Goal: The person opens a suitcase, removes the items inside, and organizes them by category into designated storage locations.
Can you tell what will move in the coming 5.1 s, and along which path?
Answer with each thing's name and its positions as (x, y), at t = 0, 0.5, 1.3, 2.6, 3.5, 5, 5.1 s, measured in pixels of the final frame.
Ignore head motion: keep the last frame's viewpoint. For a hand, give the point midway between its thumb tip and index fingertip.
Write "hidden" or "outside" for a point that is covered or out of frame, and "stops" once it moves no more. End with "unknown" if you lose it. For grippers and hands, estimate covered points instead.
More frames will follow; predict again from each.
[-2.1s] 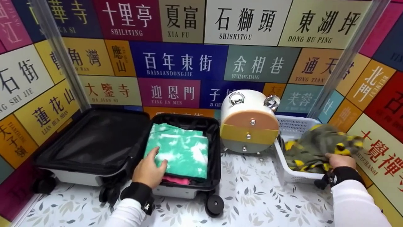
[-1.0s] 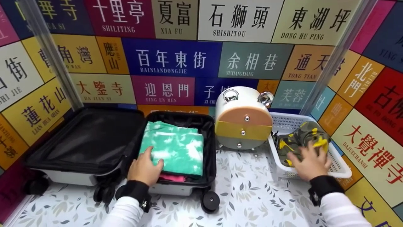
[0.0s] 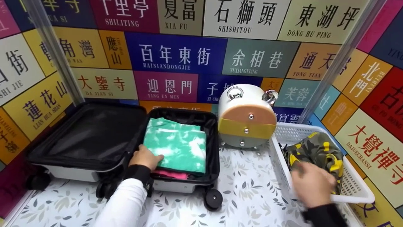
green tie-dye garment: (176, 146) (176, 146) (177, 144) (186, 142) (210, 132) hidden (330, 145)
left hand: (155, 146) (157, 145) (155, 145) (181, 149) (200, 149) (164, 148) (164, 148)
right hand: (295, 164) (206, 146) (199, 152) (193, 149) (220, 137) unknown

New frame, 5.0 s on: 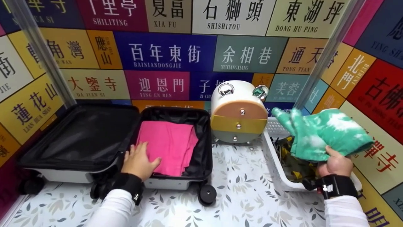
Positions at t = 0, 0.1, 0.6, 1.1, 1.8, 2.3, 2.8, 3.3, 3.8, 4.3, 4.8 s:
green tie-dye garment: hidden (318, 137) (306, 149) (305, 153) (305, 156) stops

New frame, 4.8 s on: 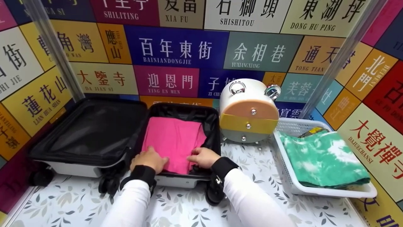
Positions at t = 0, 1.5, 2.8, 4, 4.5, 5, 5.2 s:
right hand: (193, 156) (193, 153) (193, 153) (194, 145) (191, 142) (183, 147) (185, 145)

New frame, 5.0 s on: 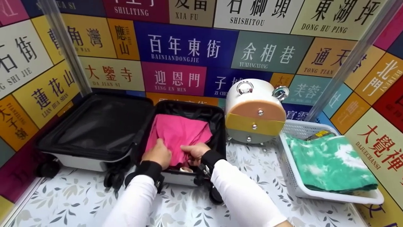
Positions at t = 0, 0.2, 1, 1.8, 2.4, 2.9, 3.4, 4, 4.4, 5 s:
pink garment: (180, 137) (180, 137) (193, 122) (200, 135) (217, 137) (319, 120) (323, 151) (328, 151) (334, 150) (334, 150)
left hand: (170, 141) (167, 141) (173, 127) (178, 120) (193, 126) (177, 129) (167, 137) stops
right hand: (188, 145) (190, 144) (206, 122) (223, 124) (243, 131) (336, 115) (352, 146) (362, 143) (339, 144) (309, 159)

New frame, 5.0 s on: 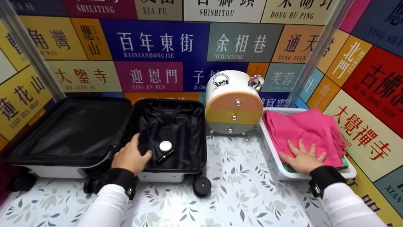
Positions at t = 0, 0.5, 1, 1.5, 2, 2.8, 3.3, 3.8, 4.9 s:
white plastic basket: (303, 148) (304, 147) (302, 142) (301, 139) stops
peach organizer drawer: (237, 102) (237, 102) (237, 102) (237, 102) (237, 102) (229, 100) (229, 101) (232, 111) (234, 112)
left hand: (148, 139) (148, 138) (148, 139) (149, 140) (149, 140) (149, 140) (150, 140) (150, 140) (173, 161)
right hand: (286, 144) (282, 154) (282, 150) (270, 127) (251, 106) (241, 99) (241, 101) (245, 111) (239, 125)

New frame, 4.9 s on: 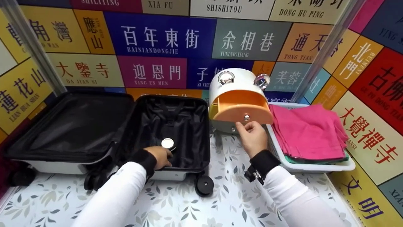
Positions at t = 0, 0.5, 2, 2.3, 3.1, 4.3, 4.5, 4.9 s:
black lipstick tube: (172, 150) (171, 151) (215, 114) (235, 100) (244, 102) hidden hidden hidden
left hand: (176, 159) (173, 163) (187, 137) (179, 137) (175, 139) (174, 139) stops
right hand: (245, 124) (233, 128) (219, 113) (241, 97) (251, 99) (249, 102) (249, 100) (251, 112)

